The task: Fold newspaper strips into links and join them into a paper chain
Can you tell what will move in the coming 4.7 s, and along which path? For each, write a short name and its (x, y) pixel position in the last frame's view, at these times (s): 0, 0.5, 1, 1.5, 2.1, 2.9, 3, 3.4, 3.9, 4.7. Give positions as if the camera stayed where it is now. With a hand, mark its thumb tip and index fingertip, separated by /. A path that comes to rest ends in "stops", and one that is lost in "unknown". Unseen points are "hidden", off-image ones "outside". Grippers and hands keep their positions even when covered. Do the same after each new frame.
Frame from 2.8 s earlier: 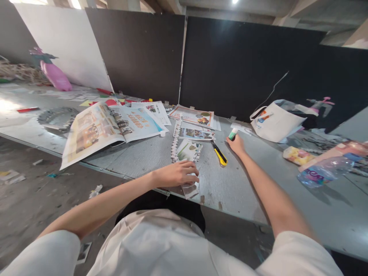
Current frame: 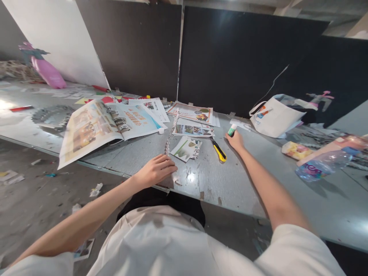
folded newspaper chain: (168, 146) (162, 149) (162, 151) (166, 145) (167, 142) (168, 142) (168, 142) (167, 143) (165, 142) (164, 141)
green and white glue stick: (232, 130) (232, 130) (233, 131) (232, 130) (232, 130) (232, 130) (232, 130) (227, 117) (191, 134) (172, 149)
left hand: (172, 171)/(179, 172) (157, 177)/(169, 174) (151, 185)/(166, 179) (168, 175)/(179, 169) (182, 167)/(182, 168) (181, 166)/(177, 154) (180, 166)/(176, 155) (180, 166)/(175, 155) (179, 165)/(170, 147) (178, 166)/(165, 151)
right hand: (226, 134)/(229, 135) (226, 134)/(230, 135) (226, 135)/(229, 135) (226, 135)/(229, 135) (226, 135)/(229, 135) (226, 134)/(229, 135) (226, 135)/(229, 135) (221, 121)/(224, 122) (188, 137)/(191, 134) (165, 151)/(176, 150)

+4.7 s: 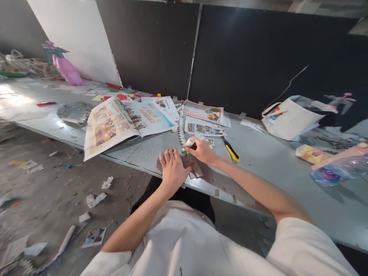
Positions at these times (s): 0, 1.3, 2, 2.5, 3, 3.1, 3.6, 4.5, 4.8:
green and white glue stick: (187, 146) (188, 150) (189, 155) (191, 157) (194, 160) stops
small newspaper clipping with green picture: (209, 143) (149, 133) (169, 130) (207, 143) stops
left hand: (191, 163)/(180, 148) (152, 148)/(150, 136) (166, 136)/(170, 134) (200, 150)/(200, 150) (201, 148)/(205, 148) (201, 148)/(205, 148) (200, 148)/(204, 149) (200, 149)/(204, 147) (199, 150)/(203, 137)
right hand: (181, 148)/(191, 147) (181, 151)/(192, 151) (184, 157)/(195, 157) (186, 160)/(195, 160) (188, 162)/(195, 162) (188, 163)/(197, 164) (190, 167)/(199, 167) (189, 162)/(195, 166) (190, 160)/(193, 163)

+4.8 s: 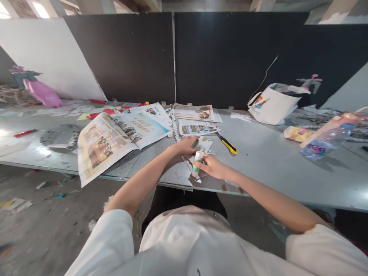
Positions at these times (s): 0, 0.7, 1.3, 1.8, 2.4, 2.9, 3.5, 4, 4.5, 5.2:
green and white glue stick: (197, 163) (196, 163) (196, 163) (196, 163) (197, 163) (196, 164) (198, 167) (236, 142) (230, 140) (227, 140)
yellow and black utility knife: (227, 145) (227, 145) (231, 145) (219, 123) (205, 142) stops
left hand: (198, 150)/(200, 137) (214, 139)/(222, 134) (223, 142)/(224, 142) (208, 124)/(212, 124) (189, 149)/(195, 146) (191, 149)/(199, 148) (193, 152)/(195, 152) (194, 151)/(194, 152) (193, 151)/(193, 151) (183, 160)/(191, 160)
right hand: (192, 162)/(195, 164) (190, 162)/(196, 165) (189, 162)/(199, 168) (189, 162)/(196, 167) (191, 162)/(192, 163) (190, 167)/(193, 168) (191, 168)/(199, 173) (231, 142)/(225, 146) (229, 140)/(223, 139) (225, 149)/(221, 143)

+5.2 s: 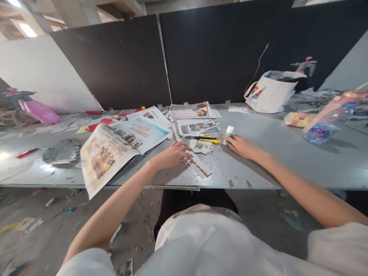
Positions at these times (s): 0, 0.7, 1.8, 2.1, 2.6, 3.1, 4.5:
left hand: (186, 160)/(194, 160) (187, 161)/(198, 165) (190, 163)/(197, 165) (190, 165)/(197, 166) (192, 163)/(198, 162) stops
right hand: (227, 144)/(222, 139) (204, 179)/(207, 182) (202, 175)/(201, 173) (202, 176)/(202, 172) (208, 177)/(211, 176) (210, 173)/(207, 176) (214, 173)/(205, 172)

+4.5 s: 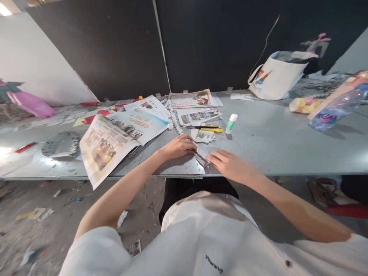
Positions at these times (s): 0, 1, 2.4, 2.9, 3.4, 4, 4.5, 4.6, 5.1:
right hand: (215, 161)/(207, 161) (210, 163)/(204, 163) (206, 160)/(207, 162) (206, 159)/(207, 162) (208, 158)/(208, 162) (208, 159)/(207, 162) (210, 159)/(209, 162) (210, 159)/(210, 163) (207, 159)/(194, 151)

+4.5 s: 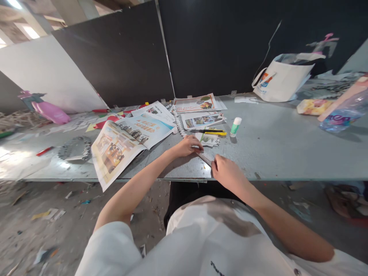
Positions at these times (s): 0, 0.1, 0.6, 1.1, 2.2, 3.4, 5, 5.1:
folded newspaper chain: (184, 134) (184, 134) (184, 135) (184, 135) (185, 138) (189, 142) (193, 147) (193, 147)
left hand: (202, 152)/(202, 152) (202, 152)/(202, 152) (199, 151)/(203, 151) (200, 151)/(205, 152) (206, 156)/(207, 156) (214, 167)/(216, 163) (230, 203)/(238, 207) (228, 204)/(237, 204)
right hand: (215, 162)/(214, 165) (215, 162)/(215, 166) (212, 163)/(199, 154) (210, 164)/(202, 157) (220, 175)/(212, 168) (218, 176)/(212, 175) (217, 163)/(212, 173) (213, 165)/(211, 170)

